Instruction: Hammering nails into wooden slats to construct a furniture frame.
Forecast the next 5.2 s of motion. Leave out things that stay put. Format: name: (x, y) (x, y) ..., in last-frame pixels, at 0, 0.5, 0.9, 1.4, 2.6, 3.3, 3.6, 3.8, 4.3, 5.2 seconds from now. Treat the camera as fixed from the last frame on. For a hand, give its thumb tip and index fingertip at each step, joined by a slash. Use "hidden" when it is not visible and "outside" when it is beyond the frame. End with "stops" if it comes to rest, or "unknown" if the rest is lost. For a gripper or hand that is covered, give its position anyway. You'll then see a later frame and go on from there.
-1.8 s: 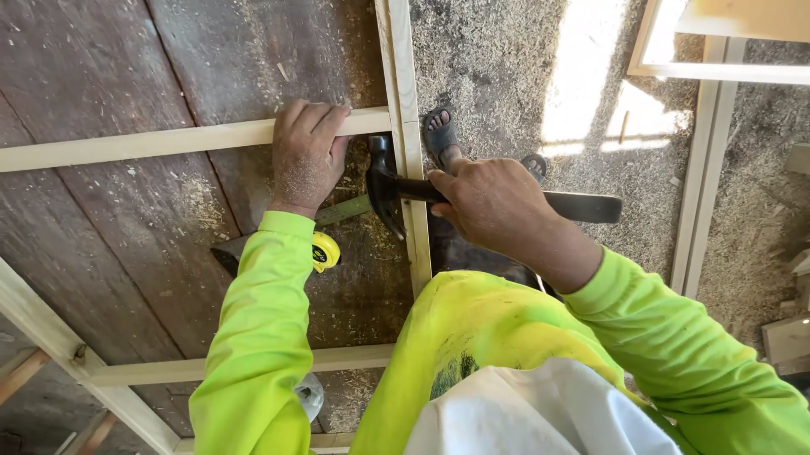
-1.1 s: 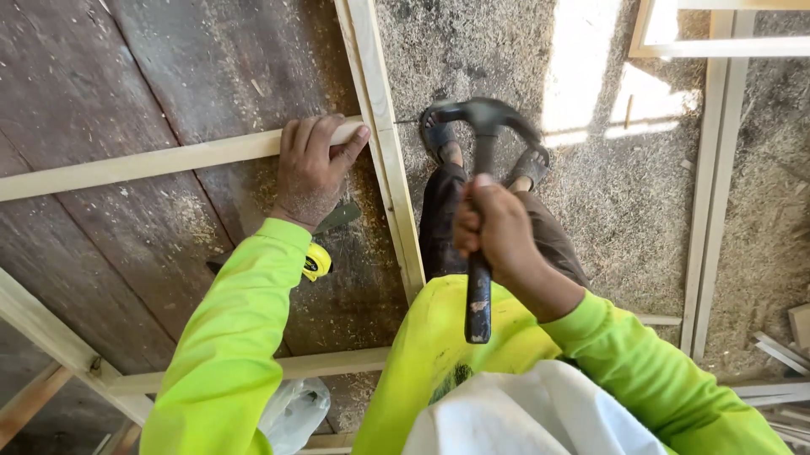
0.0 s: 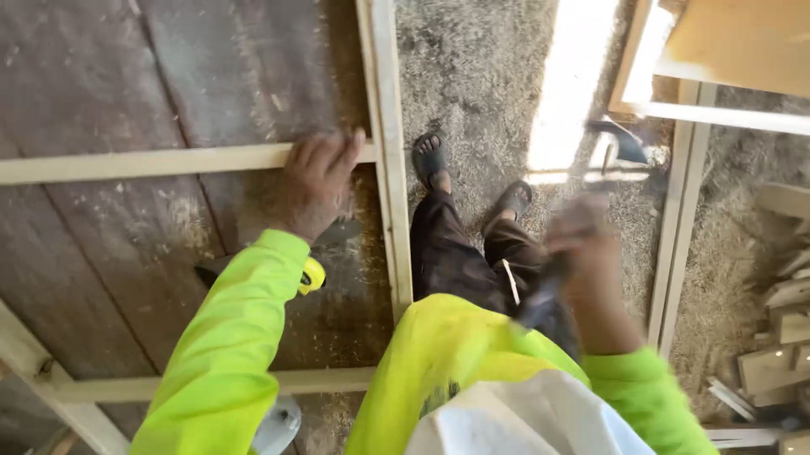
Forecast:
black claw hammer: (580, 221) (609, 229) (561, 208) (606, 189) (617, 243) (632, 274) (628, 294) (607, 298) (548, 269) (580, 252)
left hand: (343, 158)/(362, 132) (335, 170)/(333, 143) (337, 155)/(331, 128) (337, 164)/(331, 134) (314, 364)/(283, 364) (277, 380)/(277, 382) (273, 400)/(270, 418) (277, 436)/(270, 440) (344, 204)/(345, 195) (408, 123)/(397, 113)
right hand: (578, 190)/(579, 203) (600, 200)/(591, 218) (566, 183)/(565, 212) (595, 171)/(572, 187) (566, 229)/(567, 249) (625, 253)/(621, 271) (626, 272)/(620, 286) (603, 274)/(605, 286) (546, 247)/(541, 263) (575, 241)/(568, 259)

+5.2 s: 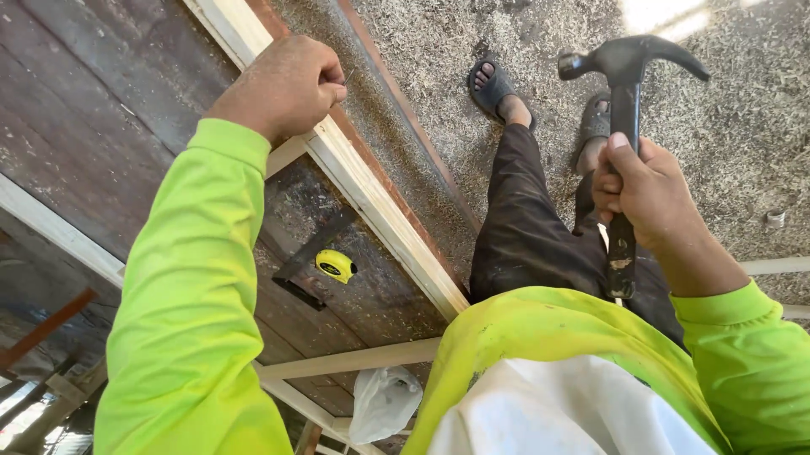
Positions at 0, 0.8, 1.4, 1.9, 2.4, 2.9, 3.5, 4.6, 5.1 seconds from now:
black claw hammer: (624, 152) (568, 104) (488, 100) (563, 117) (430, 185) (427, 167) (701, 41) (369, 190) (577, 124)
steel nail: hidden (355, 94) (360, 94) (358, 113) (358, 113) (358, 113) hidden hidden hidden
left hand: (339, 94)/(328, 89) (342, 96)/(342, 92) (344, 104)/(345, 98) (306, 172)/(264, 143) (312, 171)/(280, 163) (318, 160)/(287, 157) (312, 168)/(282, 164) (305, 154)/(277, 158) (272, 288)/(243, 292)
right hand: (613, 138)/(608, 166) (563, 75)/(538, 103) (473, 98)/(470, 126) (542, 90)/(529, 113) (466, 141)/(470, 164) (428, 168)/(434, 185) (593, 107)/(602, 130) (406, 153)/(415, 179) outside/(691, 36)

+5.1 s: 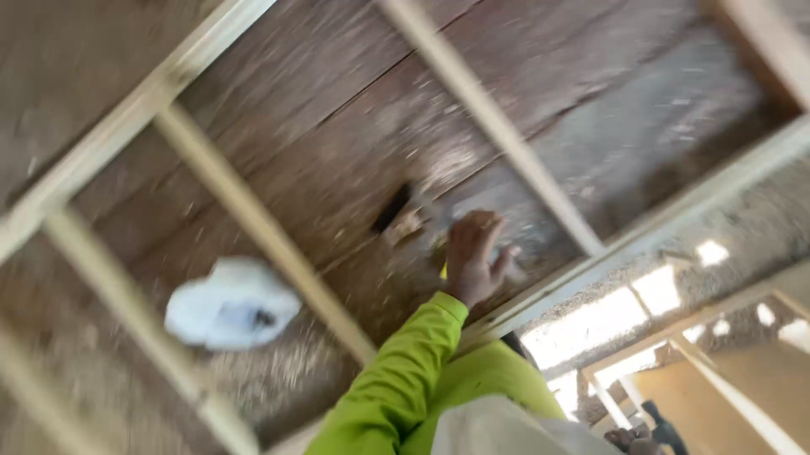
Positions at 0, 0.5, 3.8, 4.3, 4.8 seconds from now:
black claw hammer: (661, 436) hidden (676, 115) stops
wooden slat frame: (430, 164) (430, 164) (430, 141) (507, 213) (523, 386)
left hand: (519, 253)/(506, 219) (245, 312)/(244, 307) (230, 107)/(238, 108) (267, 185)/(263, 172) outside

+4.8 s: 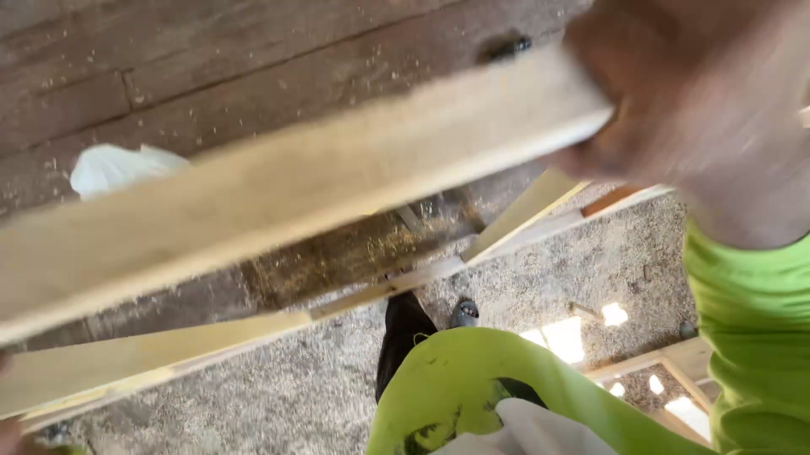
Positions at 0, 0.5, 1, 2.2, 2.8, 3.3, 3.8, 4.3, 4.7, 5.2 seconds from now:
black claw hammer: (509, 51) (509, 51) (509, 51) (509, 51) (509, 51) (519, 101) (529, 149) (385, 382) (342, 414) (313, 443)
wooden slat frame: (367, 240) (373, 319) (368, 326) (398, 330) (387, 310) (342, 317) stops
left hand: (85, 282)/(61, 246) (214, 397)/(180, 399) (235, 379)/(258, 365) (214, 398)/(221, 390) (202, 362)/(217, 358) (211, 436)/(236, 420) (158, 330)/(170, 331) (175, 206)/(168, 206) (180, 186)/(171, 187) (159, 203)/(160, 209)

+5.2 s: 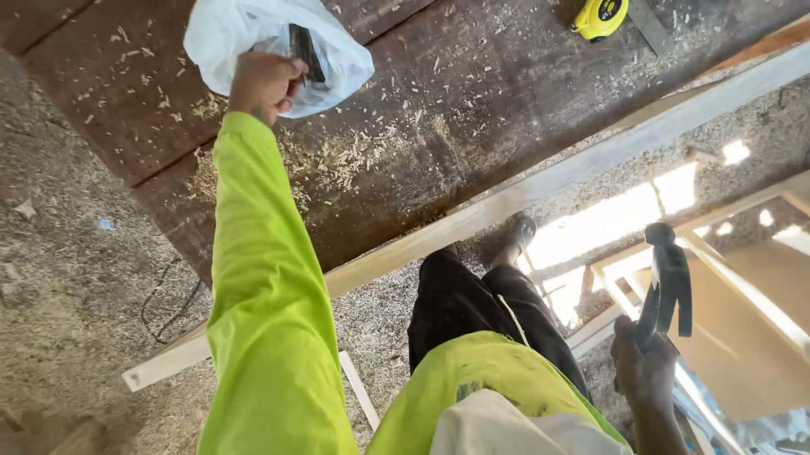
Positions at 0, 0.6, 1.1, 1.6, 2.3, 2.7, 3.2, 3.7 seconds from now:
black claw hammer: (652, 310) (618, 304) (617, 345) (614, 300) (546, 254) (536, 243) (540, 243) (554, 230)
left hand: (299, 57)/(300, 67) (437, 213)/(439, 208) (461, 206)/(462, 211) (467, 211)/(463, 219) (474, 210)/(480, 210) (475, 210)/(481, 207) (468, 214)/(473, 219) (458, 209)/(466, 207)
right hand: (620, 319)/(616, 338) (596, 313)/(608, 275) (616, 361)/(604, 359) (614, 340)/(599, 324) (547, 283)/(556, 279) (547, 271)/(560, 267) (554, 273)/(567, 268) (571, 261)/(577, 260)

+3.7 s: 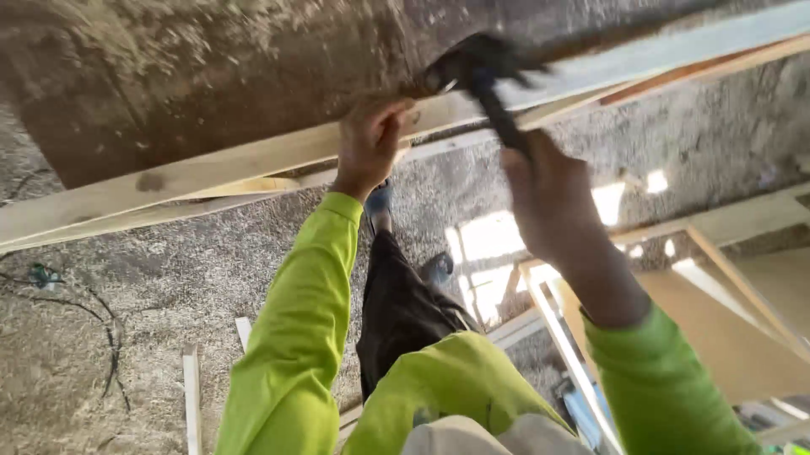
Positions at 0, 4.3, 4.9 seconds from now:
black claw hammer: (504, 124) (509, 228) (620, 230)
left hand: (398, 101)/(407, 102) (407, 156)/(394, 152) (415, 155)/(414, 122)
right hand: (519, 148)/(524, 156) (506, 240)/(500, 239) (562, 245)/(543, 243)

